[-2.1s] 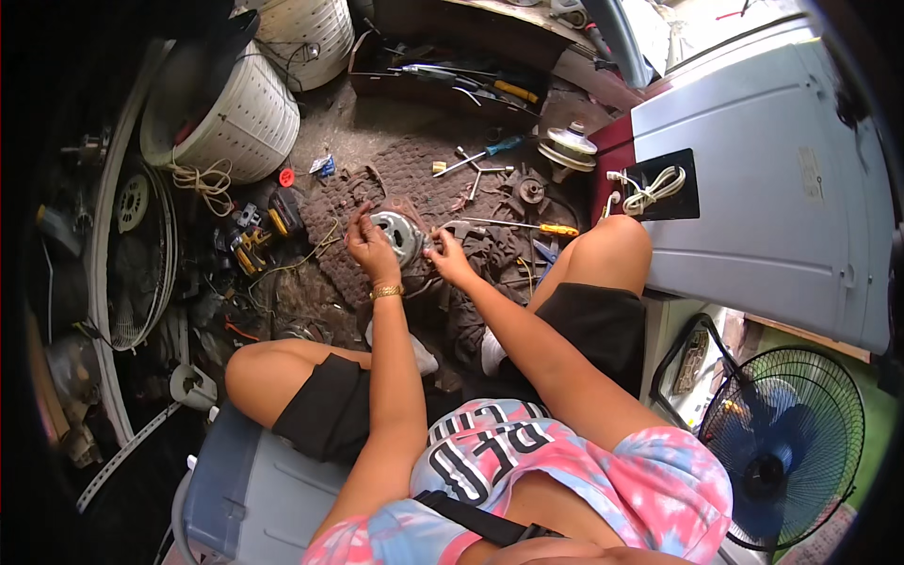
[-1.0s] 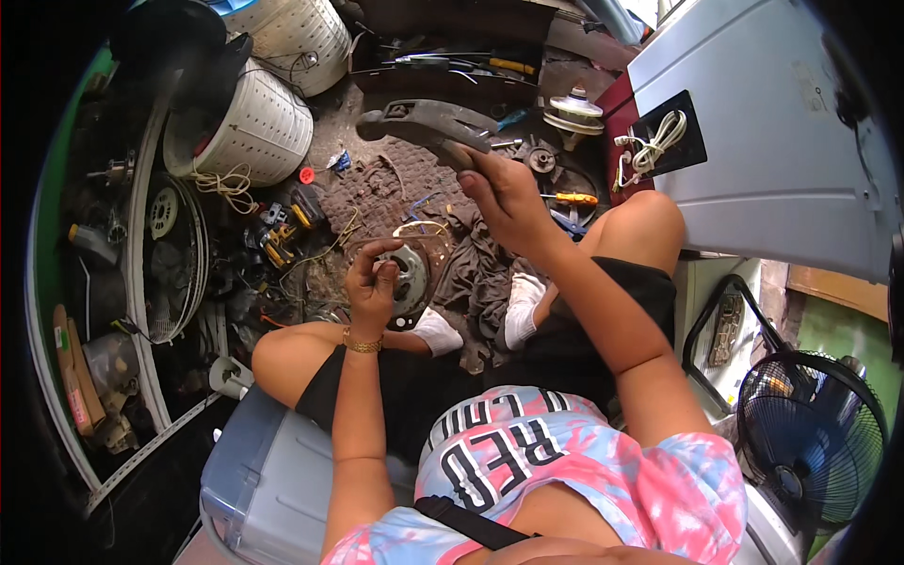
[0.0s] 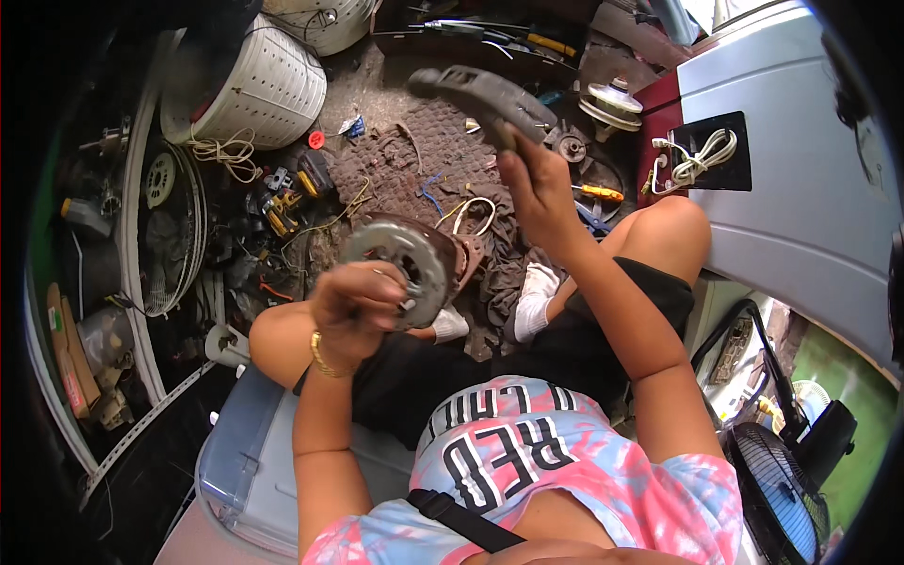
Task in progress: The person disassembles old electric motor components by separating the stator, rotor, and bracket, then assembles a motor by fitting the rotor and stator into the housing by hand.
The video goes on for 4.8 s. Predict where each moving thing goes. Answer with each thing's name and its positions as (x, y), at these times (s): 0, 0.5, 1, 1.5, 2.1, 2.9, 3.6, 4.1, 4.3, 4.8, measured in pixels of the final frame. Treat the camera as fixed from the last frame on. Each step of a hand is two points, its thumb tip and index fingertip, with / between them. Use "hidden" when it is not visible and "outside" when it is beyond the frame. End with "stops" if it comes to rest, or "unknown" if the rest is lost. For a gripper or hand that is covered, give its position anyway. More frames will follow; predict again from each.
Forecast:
rotor with silver end cover: (395, 273) (331, 305) (427, 400) (459, 443) (468, 461) (412, 393) (346, 275) (377, 188) (390, 174) (398, 176)
copper-wound stator with cable: (431, 251) (454, 273) hidden hidden hidden hidden (443, 278) (439, 264) (435, 259) (442, 252)
rusty motor bracket: (463, 260) (454, 281) (454, 281) (454, 281) (454, 281) (454, 281) (454, 281) (454, 281) (425, 266) (428, 267)
claw hammer: (494, 116) (504, 208) (491, 210) stops
left hand: (394, 315)/(383, 291) (207, 309)/(210, 280) (269, 349)/(280, 319) (396, 405)/(417, 344) (437, 457)/(431, 384) (356, 386)/(389, 309) (313, 295)/(343, 249) (367, 181)/(363, 182) (399, 177)/(385, 172) (392, 177)/(358, 176)
right hand: (490, 163)/(493, 156) (483, 192)/(500, 150) (434, 424)/(450, 328) (457, 466)/(491, 385) (470, 464)/(503, 400) (426, 411)/(453, 337) (453, 250)/(455, 238) (452, 296)/(446, 235) (450, 296)/(432, 234) (448, 281)/(443, 225)

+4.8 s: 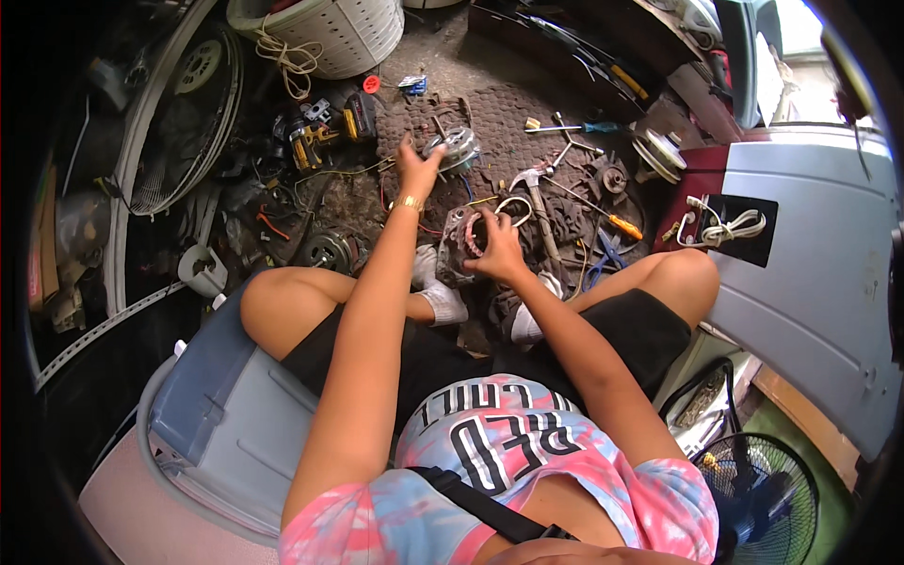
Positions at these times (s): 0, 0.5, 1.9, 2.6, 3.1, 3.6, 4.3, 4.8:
copper-wound stator with cable: (476, 236) (537, 251) (558, 342) (549, 346) (620, 360) (838, 467) (453, 60) (430, 31)
rusty motor bracket: (455, 247) (478, 297) (479, 560) (445, 341) (402, 301) (345, 261) (236, 158) (291, 103)
left hand: (445, 148)/(407, 135) (459, 236)/(434, 208) (494, 334)/(493, 291) (441, 232)/(431, 209) (417, 216)/(392, 205) (344, 212)/(330, 205) (306, 211)/(331, 190) (305, 194)/(326, 176)
right hand: (469, 266)/(482, 211) (556, 270)/(546, 233) (590, 400)/(567, 328) (552, 399)/(584, 316) (646, 416)/(628, 344) unknown

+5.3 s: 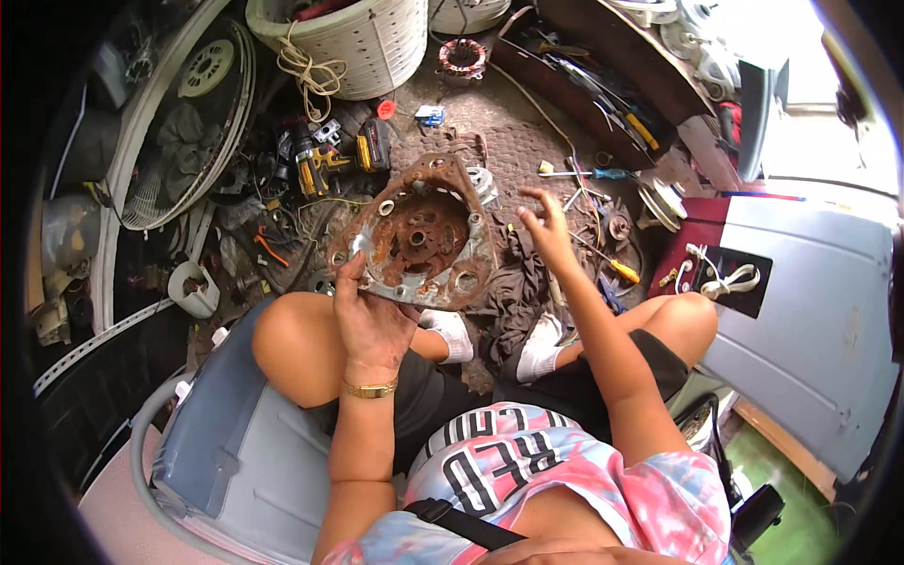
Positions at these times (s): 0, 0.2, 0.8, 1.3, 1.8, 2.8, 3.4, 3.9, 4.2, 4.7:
rusty motor bracket: (418, 237) (468, 327) (558, 490) (576, 518) (550, 433) (485, 254) (499, 256) (536, 381) (540, 405) (547, 442)
dark oil bottle: hidden hidden hidden hidden hidden hidden (580, 192) (622, 454) (615, 523) (616, 546)
left hand: (352, 255)/(385, 230) (378, 305)/(412, 271) (482, 458)/(474, 410) (523, 487)/(508, 444) (530, 420)/(509, 384) (429, 257)/(450, 240) (449, 245)/(476, 227) (475, 338)/(516, 306) unknown
right hand: (518, 213)/(523, 195) (529, 257)/(515, 244) (548, 434)/(544, 418) (529, 443)/(533, 436) (513, 385)/(499, 356) (568, 97)/(593, 70) (581, 205)/(554, 185) (614, 340)/(581, 333) (616, 385)/(590, 380) (617, 411)/(595, 404)

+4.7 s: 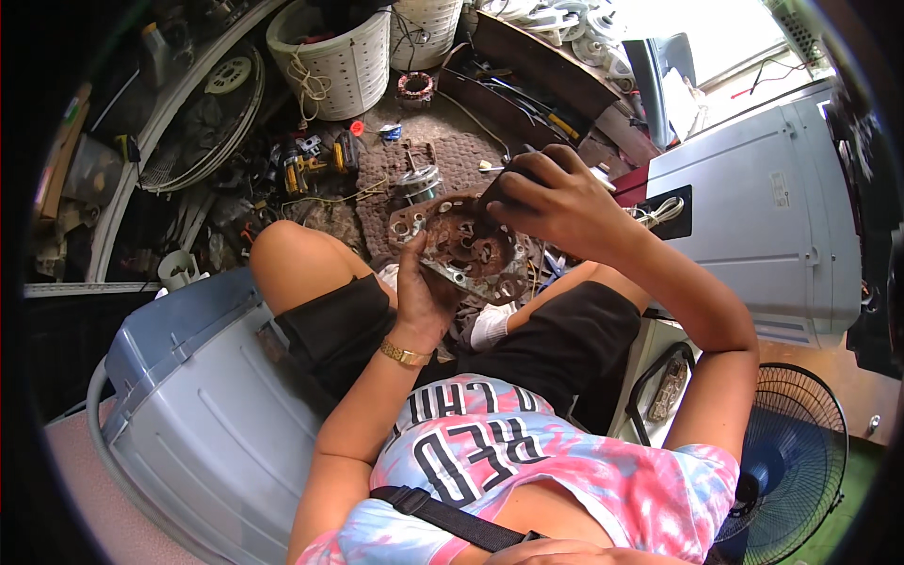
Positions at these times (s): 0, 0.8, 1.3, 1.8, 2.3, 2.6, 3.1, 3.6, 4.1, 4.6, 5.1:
rotor with silver end cover: (418, 184) (418, 184) (418, 184) (418, 184) (418, 184) (418, 184) (418, 184) (413, 176) (463, 144) stops
rusty motor bracket: (465, 247) (449, 225) (447, 242) (446, 238) (440, 229) stops
dark oil bottle: (504, 188) (539, 105) (547, 113) (549, 115) (534, 109) stops
assembled silver motor: hidden (310, 263) (310, 263) (310, 263) (310, 263) (310, 263) (315, 255) (318, 252) (389, 187) (415, 175) (413, 179)
left hand: (418, 233)/(452, 215) (418, 239)/(427, 237) (419, 256)/(418, 258) (415, 237)/(394, 239) (257, 164)/(254, 151) (272, 259)/(270, 243) (316, 267)/(308, 254) (315, 251)/(307, 239) (379, 178)/(373, 166) (410, 190)/(388, 171) (391, 162)/(388, 157)
right hand: (524, 221)/(499, 209) (536, 114)/(548, 103) (536, 114)/(552, 104) (537, 117)/(554, 99) (531, 122)/(549, 96) (524, 119)/(546, 108) (439, 186)/(460, 169) (412, 172)/(416, 163) (460, 137)/(461, 127) (555, 224)/(556, 229) (563, 286)/(564, 285)

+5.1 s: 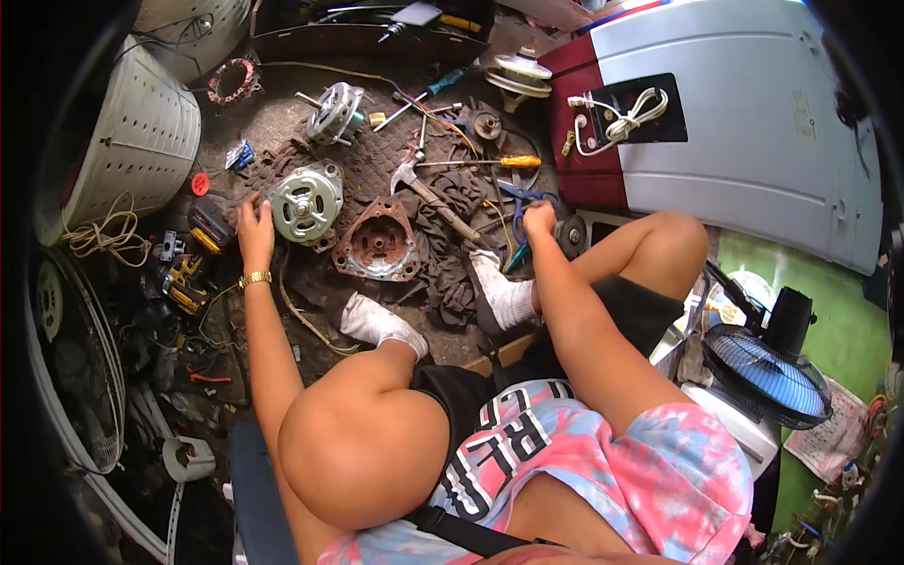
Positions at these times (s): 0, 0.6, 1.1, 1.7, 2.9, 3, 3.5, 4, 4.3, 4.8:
assembled silver motor: (304, 202) (304, 202) (306, 210) (326, 205) (303, 211) (299, 221) (306, 221) (311, 218) (320, 214) (309, 224)
Y-shaped socket wrench: (425, 114) (425, 114) (442, 100) (464, 84) (327, 155) (323, 163) (341, 174) (360, 174) (377, 168) (371, 174)
left hand: (265, 205)/(256, 198) (275, 236)/(260, 227) (268, 193)/(253, 183) (302, 201)/(295, 196) (327, 225)/(280, 216) (328, 229)/(279, 217) (336, 242)/(287, 212) (342, 243)/(295, 207) (364, 212)/(322, 171) (346, 240)/(302, 208)
right hand: (529, 208)/(529, 206) (466, 161)/(469, 157) (423, 125)/(433, 107) (467, 113)/(469, 113) (321, 163)/(328, 157) (320, 168)/(326, 166) (346, 170)/(348, 173) (356, 175)/(367, 179) (390, 144)/(403, 140) (359, 176)/(376, 171)

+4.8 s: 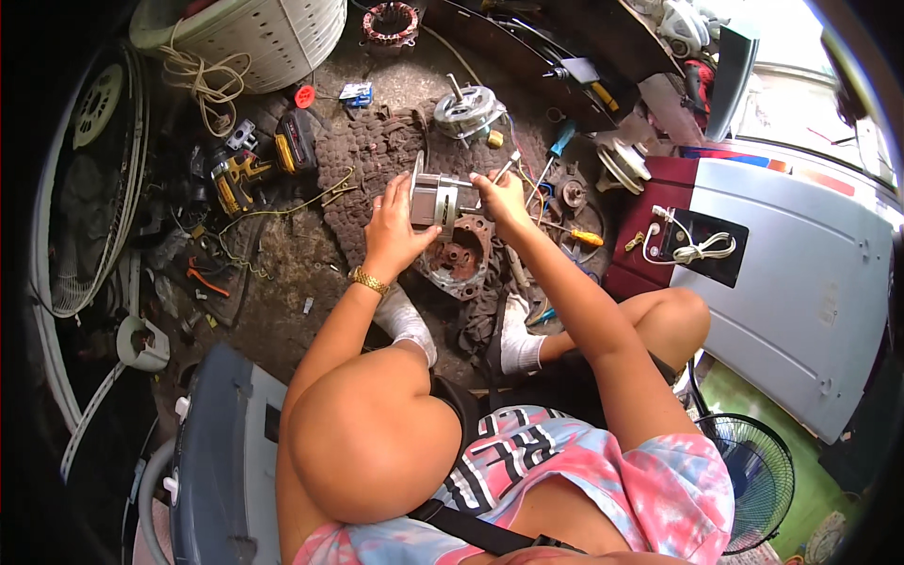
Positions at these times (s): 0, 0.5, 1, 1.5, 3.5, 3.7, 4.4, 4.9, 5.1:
assembled silver motor: (435, 201) (484, 242) (463, 232) (432, 225) (472, 318) (472, 318) (419, 225) (399, 191) (385, 198)
long dark T-handle wrench: hidden hidden hidden hidden hidden hidden (379, 288) (253, 294) (258, 309)
left hand: (437, 228)/(413, 177) (439, 260)/(428, 198) (306, 219)/(303, 167) (288, 297)/(280, 277) (361, 371)/(369, 353) (364, 369)/(374, 349) (270, 296)/(324, 274) (137, 313)/(154, 299) (150, 307)/(168, 298)
right hand: (473, 177)/(489, 182) (489, 184)/(493, 188) (432, 182)/(438, 174) (413, 188)/(435, 161) (450, 378)/(450, 367) (458, 374)/(456, 360) (440, 298)/(416, 287) (366, 170)/(394, 157) (374, 182)/(379, 183)

